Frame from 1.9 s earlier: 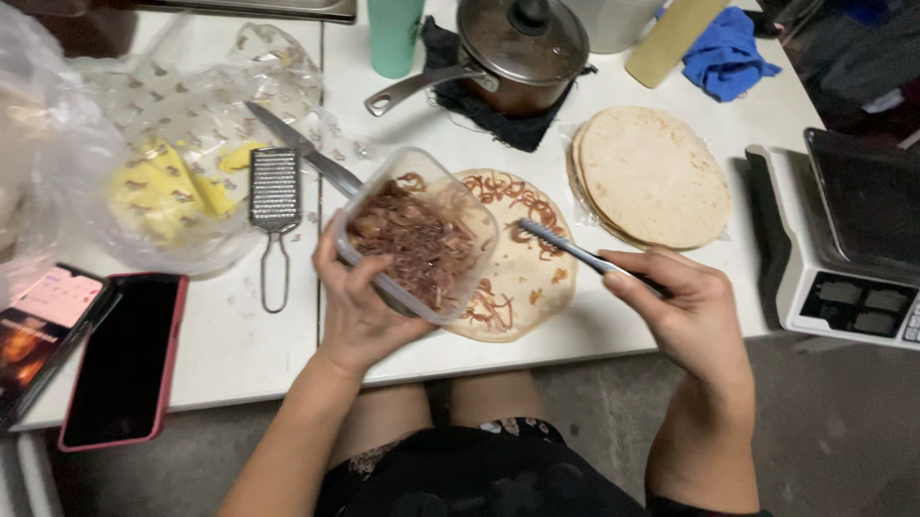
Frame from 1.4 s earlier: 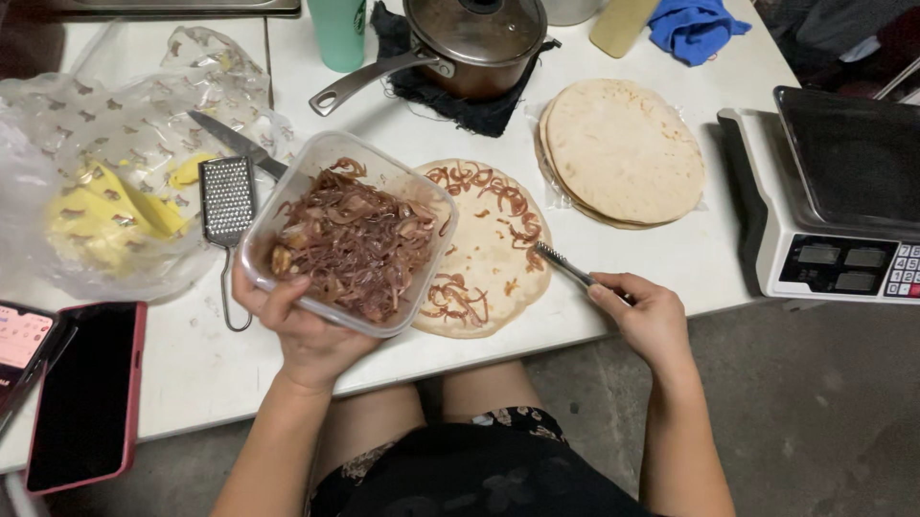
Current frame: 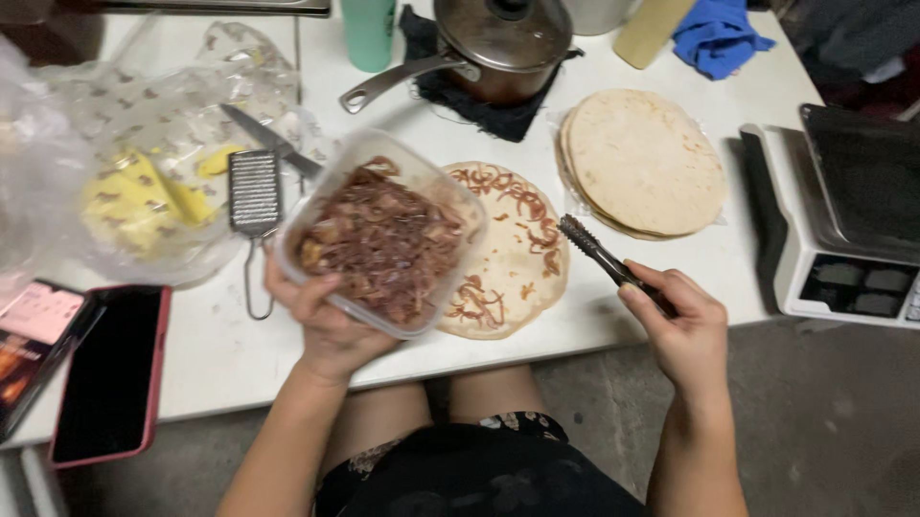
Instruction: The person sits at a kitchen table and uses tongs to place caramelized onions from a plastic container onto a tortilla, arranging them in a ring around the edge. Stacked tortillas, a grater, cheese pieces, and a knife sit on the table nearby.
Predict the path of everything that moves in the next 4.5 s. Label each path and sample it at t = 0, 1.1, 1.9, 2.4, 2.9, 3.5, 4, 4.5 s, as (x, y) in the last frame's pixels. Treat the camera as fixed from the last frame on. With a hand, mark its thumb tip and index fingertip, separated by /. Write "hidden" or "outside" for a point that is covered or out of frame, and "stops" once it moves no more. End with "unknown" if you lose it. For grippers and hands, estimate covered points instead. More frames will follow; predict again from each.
metal tongs with black grips: (614, 266) (601, 264) (582, 286) (580, 284) (587, 280) (590, 290) (585, 286) (595, 287)
left hand: (427, 306)/(340, 279) (436, 309)/(353, 268) (424, 298)/(330, 268) stops
right hand: (622, 290)/(629, 263) (626, 293)/(625, 262) (593, 302)/(599, 286) (592, 302)/(599, 286) (596, 301)/(604, 287) (598, 307)/(605, 293) (592, 303)/(599, 289) (605, 306)/(613, 294)

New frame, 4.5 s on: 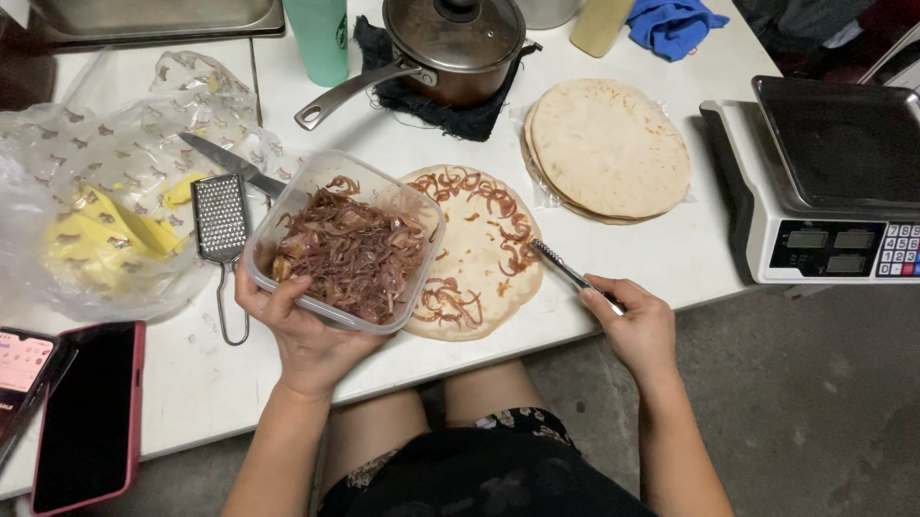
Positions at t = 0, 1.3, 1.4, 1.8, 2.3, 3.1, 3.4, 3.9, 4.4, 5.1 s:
clear plastic container of caramelized onions: (345, 241) (346, 242) (345, 241) (348, 241) (372, 245) (374, 245) (349, 241) stops
metal tongs with black grips: (575, 276) (564, 276) (566, 282) (566, 303) (543, 272) (547, 256) (575, 298) (579, 298) (564, 309) (578, 299)
left hand: (400, 303)/(302, 281) (406, 308)/(301, 281) (403, 307)/(301, 281) (406, 305)/(303, 281) (417, 316)/(327, 286) (422, 313)/(337, 279) (406, 314)/(302, 282) stops
right hand: (586, 294)/(593, 281) (571, 292)/(579, 276) (575, 299)/(581, 281) (574, 319)/(581, 300) (557, 294)/(557, 263) (572, 280)/(569, 249) (590, 314)/(590, 294) (592, 314)/(596, 296) (573, 326)/(578, 306) (588, 318)/(592, 298)

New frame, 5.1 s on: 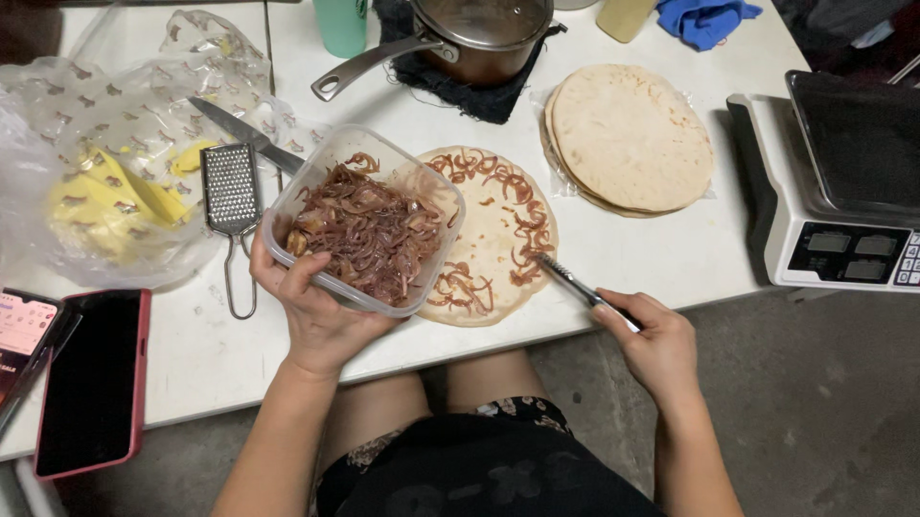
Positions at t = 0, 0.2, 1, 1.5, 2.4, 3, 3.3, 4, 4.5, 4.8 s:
clear plastic container of caramelized onions: (364, 220) (363, 219) (363, 219) (365, 220) (362, 218) (377, 221) (397, 228) (362, 217) stops
metal tongs with black grips: (588, 292) (593, 291) (572, 282) (585, 279) (584, 277) (579, 265) (479, 264) (578, 281) (569, 293) (583, 291)
left hand: (417, 296)/(315, 260) (416, 293)/(314, 258) (417, 291)/(314, 257) (416, 289)/(315, 258) (417, 290)/(314, 256) (425, 298)/(333, 265) (437, 300)/(358, 268) (422, 285)/(315, 253) stops
right hand: (597, 311)/(603, 291) (601, 308)/(607, 291) (583, 299)/(587, 281) (592, 297)/(597, 281) (591, 294)/(596, 279) (591, 288)/(591, 264) (499, 282)/(498, 253) (597, 302)/(595, 277) (581, 310)/(586, 288) (594, 308)/(602, 286)

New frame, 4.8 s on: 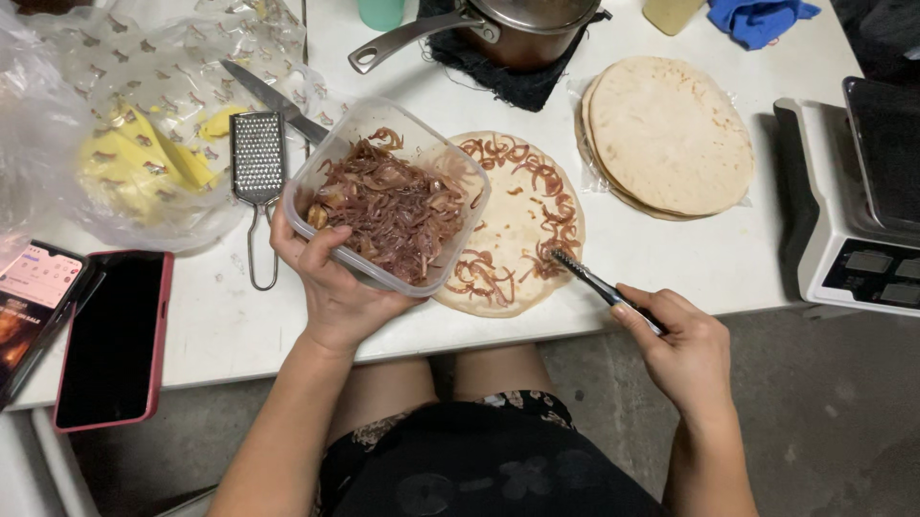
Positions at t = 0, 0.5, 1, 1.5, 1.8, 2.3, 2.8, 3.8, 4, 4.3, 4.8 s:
clear plastic container of caramelized onions: (387, 197) (418, 208) (426, 208) (379, 193) (384, 197) stops
metal tongs with black grips: (605, 290) (546, 270) (535, 254) (581, 292) (589, 298) (584, 302) (566, 311) (597, 299) (585, 300) (582, 293) (585, 301)
left hand: (439, 273)/(338, 235) (455, 289)/(377, 252) (459, 285)/(386, 246) (437, 269)/(329, 231) (439, 274)/(336, 237) stops
right hand: (615, 308)/(625, 287) (570, 295)/(570, 260) (561, 274)/(558, 242) (595, 313)/(596, 289) (599, 319)/(605, 291) (596, 322)/(602, 299) (581, 332)/(586, 307) (610, 318)/(611, 292) (597, 320)/(602, 294) (594, 311)/(597, 287) (594, 320)/(597, 294)

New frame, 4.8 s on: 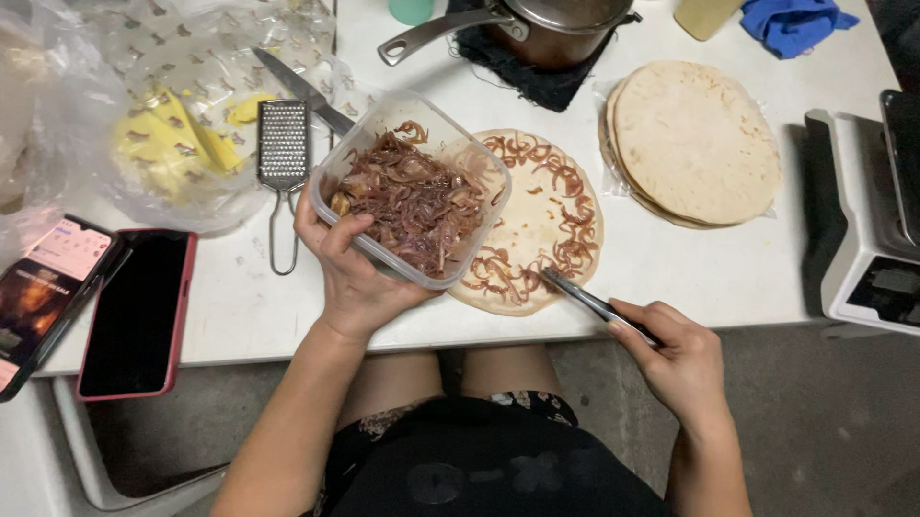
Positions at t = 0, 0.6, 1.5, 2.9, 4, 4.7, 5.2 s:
metal tongs with black grips: (599, 306) (580, 301) (575, 302) (608, 297) (600, 314) stops
right hand: (608, 325)/(613, 299) (589, 323)/(594, 297) (588, 320)/(593, 296) (622, 320)/(627, 295) (607, 335)/(611, 308) stops

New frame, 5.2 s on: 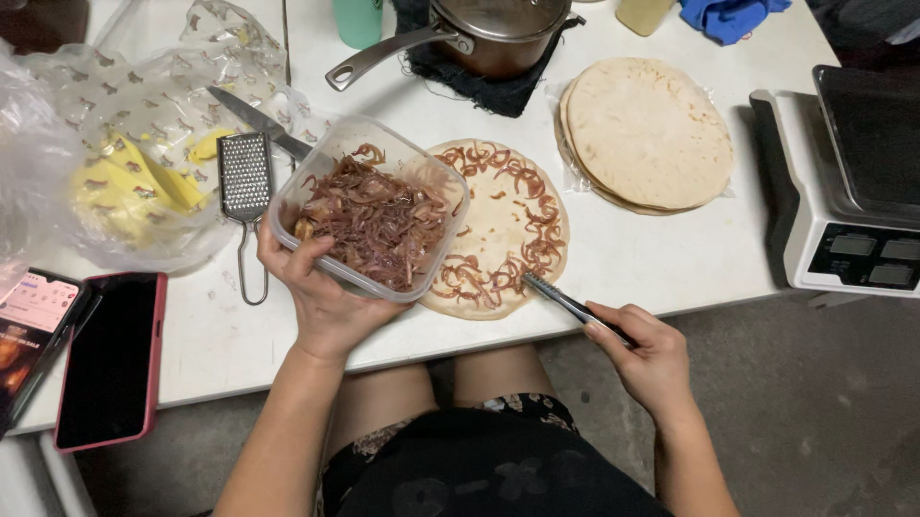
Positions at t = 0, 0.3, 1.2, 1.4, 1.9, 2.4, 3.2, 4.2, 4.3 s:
clear plastic container of caramelized onions: (369, 208) (369, 207) (370, 208) (368, 208) (368, 208) (407, 223) (316, 196) stops
metal tongs with black grips: (578, 309) (569, 320) (574, 315) (573, 311) (574, 302) (508, 263) (528, 207) (496, 199) (500, 202)
left hand: (425, 278)/(322, 242) (426, 278)/(323, 241) (425, 280)/(323, 245) (424, 280)/(322, 245) (424, 277)/(323, 243) (441, 296)/(371, 271) (395, 253)/(266, 245) stops
right hand: (588, 328)/(592, 302) (581, 339)/(582, 314) (582, 333)/(585, 307) (584, 332)/(586, 307) (586, 324)/(591, 300) (532, 282)/(532, 249) (540, 224)/(540, 201) (510, 216)/(514, 200) (514, 219)/(519, 202)

